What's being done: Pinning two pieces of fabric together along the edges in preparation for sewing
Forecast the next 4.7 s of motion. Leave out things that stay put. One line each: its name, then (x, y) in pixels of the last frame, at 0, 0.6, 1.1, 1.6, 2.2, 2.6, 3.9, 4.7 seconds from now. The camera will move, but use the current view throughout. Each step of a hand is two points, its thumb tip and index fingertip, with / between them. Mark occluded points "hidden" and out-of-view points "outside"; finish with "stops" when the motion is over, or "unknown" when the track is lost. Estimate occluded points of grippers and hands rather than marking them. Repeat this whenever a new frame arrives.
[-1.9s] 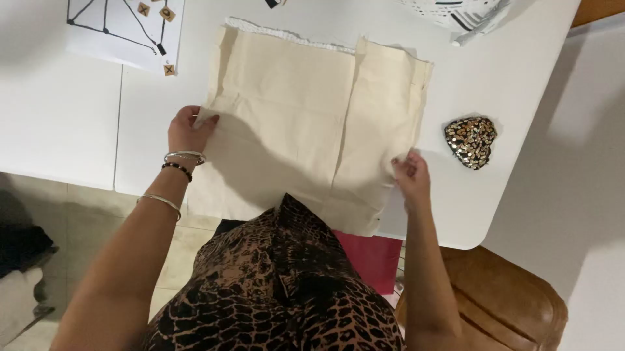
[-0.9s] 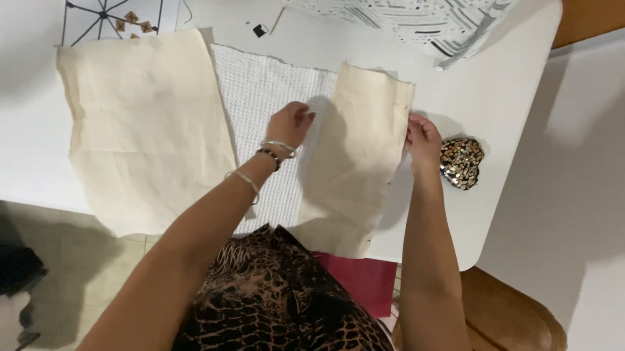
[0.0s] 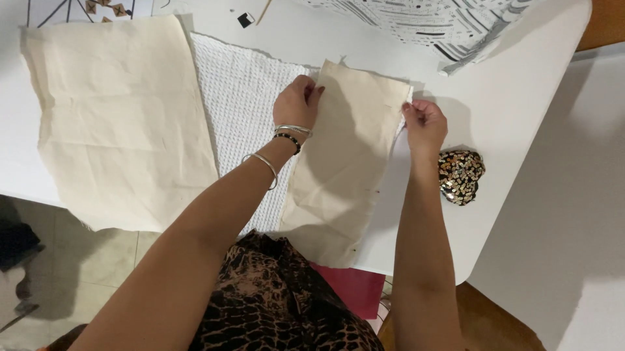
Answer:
left hand: (321, 90)/(311, 91) (315, 97)/(309, 87) (308, 103)/(311, 85) (334, 120)/(331, 88) (327, 117)/(320, 82) (317, 117)/(312, 83) (242, 266)/(249, 264) (138, 219)/(140, 204)
right hand: (407, 104)/(412, 105) (409, 106)/(409, 105) (393, 120)/(391, 109) (393, 130)/(400, 112) (359, 107)/(386, 79) (370, 99)/(401, 72) (286, 271)/(276, 258) (246, 241)/(245, 225)

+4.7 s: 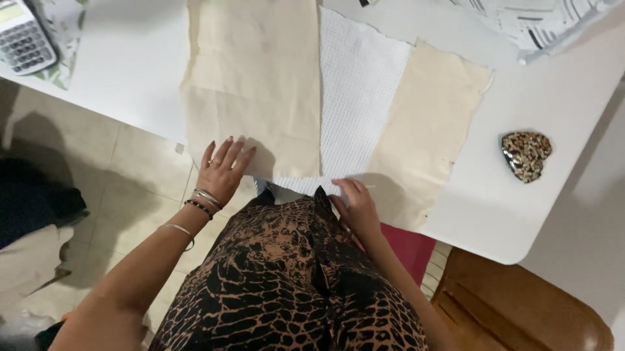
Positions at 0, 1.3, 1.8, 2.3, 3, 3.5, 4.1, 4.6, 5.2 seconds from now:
wide cream fabric piece: (254, 80) (252, 118) (350, 119) (354, 120) (350, 113) (351, 112) (352, 111) (352, 109) (355, 118)
left hand: (240, 166)/(253, 149) (206, 92)/(210, 92) (294, 102)/(292, 105) (298, 83)/(292, 86) (292, 77)/(288, 80) (304, 72)/(293, 75) (300, 73)/(290, 70) (270, 156)/(262, 145) (273, 177)/(267, 169)
right hand: (331, 197)/(333, 181) (290, 121)/(289, 110) (405, 158)/(403, 161) (402, 150)/(406, 152) (408, 141)/(411, 142) (413, 122)/(419, 123) (414, 119)/(420, 117) (393, 170)/(403, 168) (381, 199)/(390, 199)

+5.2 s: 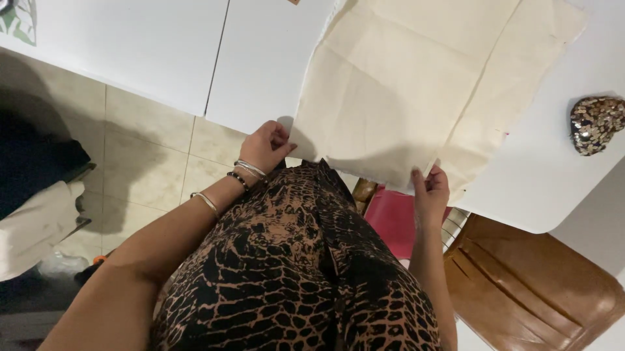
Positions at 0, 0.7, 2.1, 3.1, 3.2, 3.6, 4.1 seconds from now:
left hand: (293, 147)/(285, 136) (292, 146)/(286, 137) (396, 43)/outside outside outside outside outside
right hand: (415, 170)/(425, 169) (409, 175)/(425, 173) (437, 62)/(448, 40) (503, 5)/(514, 7) (506, 1)/(516, 6) (507, 0)/(516, 5) (513, 1)/(517, 8)

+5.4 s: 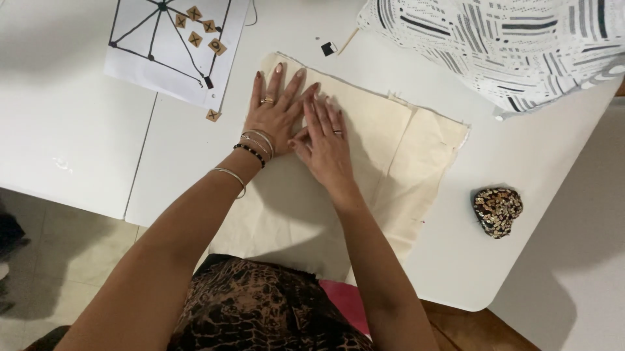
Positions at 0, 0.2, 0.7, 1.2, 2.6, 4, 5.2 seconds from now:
wide cream fabric piece: (312, 175) (312, 175) (312, 175) (312, 175) (314, 173) (309, 186) (289, 194)
left hand: (316, 130)/(316, 85) (308, 118)/(313, 81) (313, 122)/(312, 83) (296, 162)/(303, 126) (215, 262)/(224, 248) (259, 127)/(264, 108) (243, 152)/(244, 139)
right hand: (289, 141)/(307, 100) (332, 128)/(364, 98) (356, 166)/(373, 141) (335, 264)/(340, 246) (344, 255)/(353, 259) (391, 171)/(398, 168) (271, 101)/(267, 72)

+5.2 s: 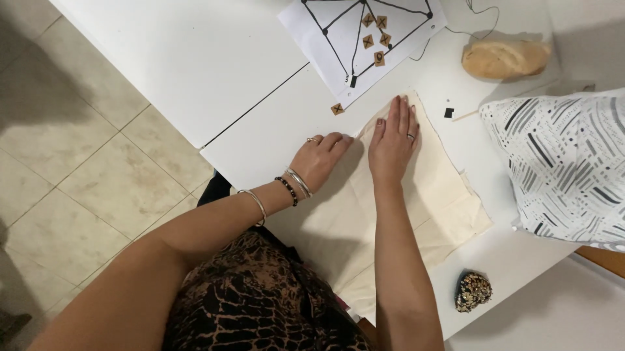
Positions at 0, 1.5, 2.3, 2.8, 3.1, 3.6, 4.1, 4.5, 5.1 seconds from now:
wide cream fabric piece: (359, 207) (375, 207) (384, 194) (383, 207) (377, 203) (384, 199) (371, 188) (385, 200) (372, 203)
sequined heart-shaped pincushion: (473, 291) (473, 291) (473, 291) (468, 283) (461, 281) (477, 301) (475, 290) stops
small sewing pin: hidden hidden hidden hidden hidden hidden (385, 259) (403, 244) (416, 132)
left hand: (338, 150)/(347, 141) (397, 116)/(389, 115) (408, 103)/(394, 102) (410, 107)/(394, 106) (407, 111)/(389, 101) (394, 116)/(393, 88) (374, 112)/(374, 97) (408, 107)/(401, 94) (400, 114)/(397, 104)
right hand: (381, 122)/(396, 99) (402, 130)/(422, 109) (480, 276)/(489, 274) (473, 288)/(478, 284) (467, 286)/(470, 288) (474, 313)/(474, 321) (391, 259)/(395, 257) (405, 247)/(406, 244) (422, 136)/(423, 135)

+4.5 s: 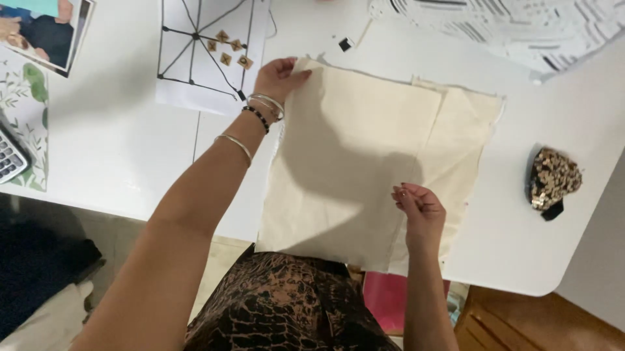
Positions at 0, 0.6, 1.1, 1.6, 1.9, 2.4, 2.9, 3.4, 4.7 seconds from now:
wide cream fabric piece: (350, 164) (352, 174) (353, 171) (352, 172) (352, 176) (351, 175) (343, 166) (341, 172) (340, 157)
small sewing pin: (400, 190) (330, 87) (327, 83) (326, 83) (325, 86) (326, 83) hidden hidden (316, 78)
left hand: (309, 72)/(300, 66) (319, 80)/(314, 74) (323, 81)/(318, 78) (325, 80)/(322, 73) (328, 77)/(323, 71) (326, 76)/(323, 67) (298, 117)/(287, 111) (301, 138)/(309, 135) (286, 142)/(289, 122)
right hand: (404, 192)/(404, 188) (337, 85)/(337, 83) (334, 85)/(335, 81) (327, 88)/(328, 85) (331, 92)/(330, 88) (328, 90)/(335, 87) (295, 103)/(307, 80) (314, 93)/(313, 79) (463, 193)/(474, 185)

